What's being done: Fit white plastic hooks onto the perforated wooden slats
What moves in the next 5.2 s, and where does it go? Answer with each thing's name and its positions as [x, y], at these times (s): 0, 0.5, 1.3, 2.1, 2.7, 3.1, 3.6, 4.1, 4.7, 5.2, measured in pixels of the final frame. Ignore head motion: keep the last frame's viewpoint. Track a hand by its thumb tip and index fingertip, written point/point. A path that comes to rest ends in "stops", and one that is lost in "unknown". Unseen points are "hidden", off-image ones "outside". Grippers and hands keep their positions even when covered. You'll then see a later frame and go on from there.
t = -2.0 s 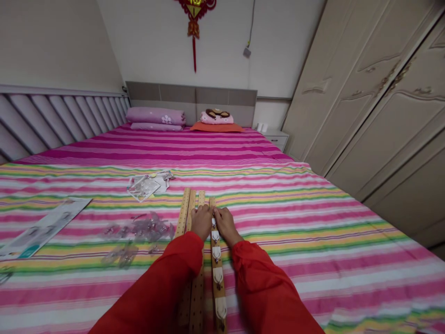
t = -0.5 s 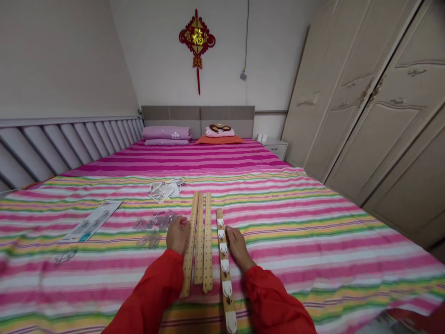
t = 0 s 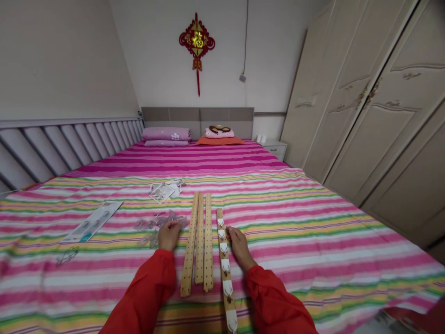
clear adhesive hook: hidden [169, 230] [173, 236] [172, 232] [179, 234] [194, 235] [206, 237] [217, 230] [221, 212] [219, 212]
left hand: [181, 222]/[180, 224] [168, 232]/[166, 229] [172, 240]/[174, 234] [166, 240]/[163, 236] [177, 242]/[180, 241] [188, 247]/[196, 245] [198, 243]/[203, 244] [209, 227]/[214, 225] [211, 215]/[214, 211] [209, 218]/[219, 211]
right hand: [229, 226]/[226, 234] [231, 225]/[228, 229] [185, 227]/[184, 220] [179, 231]/[178, 232] [185, 225]/[186, 231] [199, 224]/[199, 223] [211, 222]/[211, 230] [221, 232]/[219, 227] [223, 213]/[226, 213] [221, 213]/[225, 214]

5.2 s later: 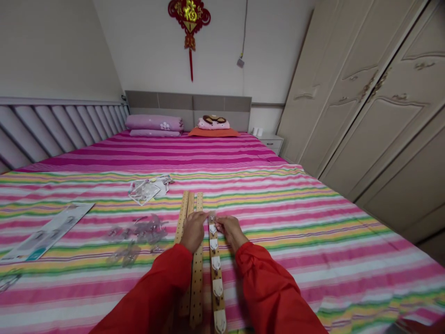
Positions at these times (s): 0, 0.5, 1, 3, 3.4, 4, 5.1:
wooden slat with white hooks: [216, 267] [216, 267] [216, 267] [216, 267] [216, 267] [216, 267] [225, 274]
left hand: [200, 223]/[211, 214] [201, 226]/[213, 214] [204, 224]/[214, 216] [209, 222]/[212, 219] [202, 221]/[206, 214] [146, 267]/[150, 259] [150, 273]/[154, 266]
right hand: [214, 218]/[219, 218] [214, 219]/[218, 219] [215, 219]/[218, 217] [215, 223]/[210, 214] [219, 225]/[217, 211] [248, 296]/[244, 293] outside

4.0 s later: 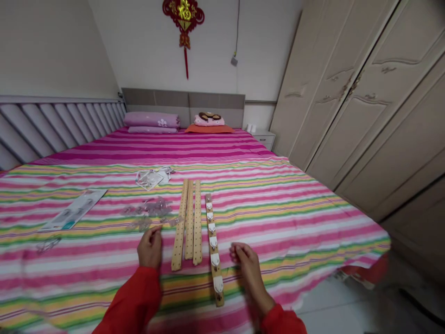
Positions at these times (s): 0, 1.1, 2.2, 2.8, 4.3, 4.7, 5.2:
wooden slat with white hooks: [213, 244] [218, 238] [271, 211] stops
perforated wooden slat: [197, 222] [197, 222] [197, 222] [195, 222] [205, 229] stops
clear adhesive hook: [208, 198] [209, 197] [259, 182] stops
clear adhesive hook: hidden hidden hidden hidden [169, 220] [178, 231] [201, 264]
left hand: [158, 231]/[160, 227] [160, 238]/[163, 233] [159, 239]/[163, 235] [159, 240]/[164, 235] [166, 223]/[168, 222] [173, 235]/[173, 234] [201, 258]/[204, 256]
right hand: [234, 245]/[232, 245] [234, 293]/[228, 280] [282, 248]/[283, 252] [200, 252]/[199, 265] [226, 265]/[222, 274] [219, 255]/[216, 260] [212, 266]/[211, 265]

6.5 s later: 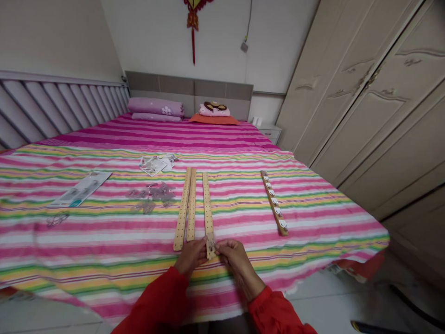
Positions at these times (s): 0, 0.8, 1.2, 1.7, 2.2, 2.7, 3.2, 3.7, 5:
clear adhesive hook: hidden hidden hidden hidden hidden [160, 205] [171, 204] [199, 221] [210, 224]
left hand: [211, 233]/[214, 243] [213, 234]/[210, 246] [213, 231]/[210, 246] [214, 232]/[209, 245] [214, 248]/[210, 262] [168, 203]/[164, 205] [170, 204]/[167, 208] [198, 220]/[195, 225] [200, 227]/[207, 223]
right hand: [216, 245]/[217, 248] [211, 245]/[217, 251] [213, 240]/[216, 252] [210, 245]/[213, 255] [214, 247]/[213, 255] [221, 237]/[220, 245] [214, 229]/[214, 236] [214, 223]/[212, 230] [213, 220]/[212, 220]

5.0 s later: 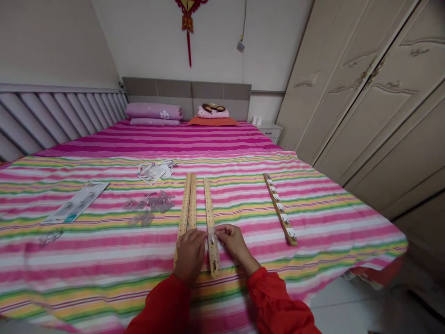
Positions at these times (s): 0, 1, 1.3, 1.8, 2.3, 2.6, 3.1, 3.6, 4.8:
clear adhesive hook: hidden hidden hidden hidden hidden hidden hidden [150, 215] [164, 233]
left hand: [202, 240]/[209, 235] [200, 243]/[212, 233] [201, 241]/[212, 233] [201, 241]/[212, 230] [193, 229]/[199, 222] [164, 214]/[163, 207] [163, 213]/[162, 206] [153, 212]/[155, 211] [163, 227]/[163, 229]
right hand: [215, 232]/[215, 231] [214, 230]/[216, 233] [216, 234]/[221, 245] [215, 239]/[221, 245] [217, 237]/[221, 247] [218, 236]/[220, 244] [218, 237]/[221, 244] [217, 232]/[220, 240] [177, 224]/[176, 229]

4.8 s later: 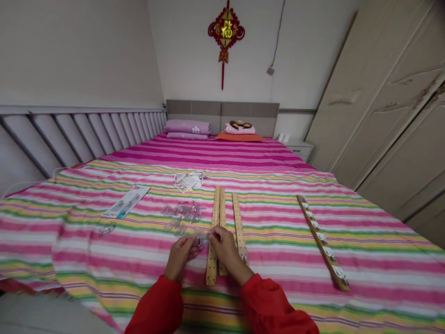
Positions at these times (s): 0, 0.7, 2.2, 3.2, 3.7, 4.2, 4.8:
clear adhesive hook: [197, 242] hidden [243, 236] stops
right hand: [211, 236]/[210, 241] [210, 234]/[207, 237] [247, 236]/[249, 235] [245, 237]/[247, 238] [243, 237]/[247, 237] unknown

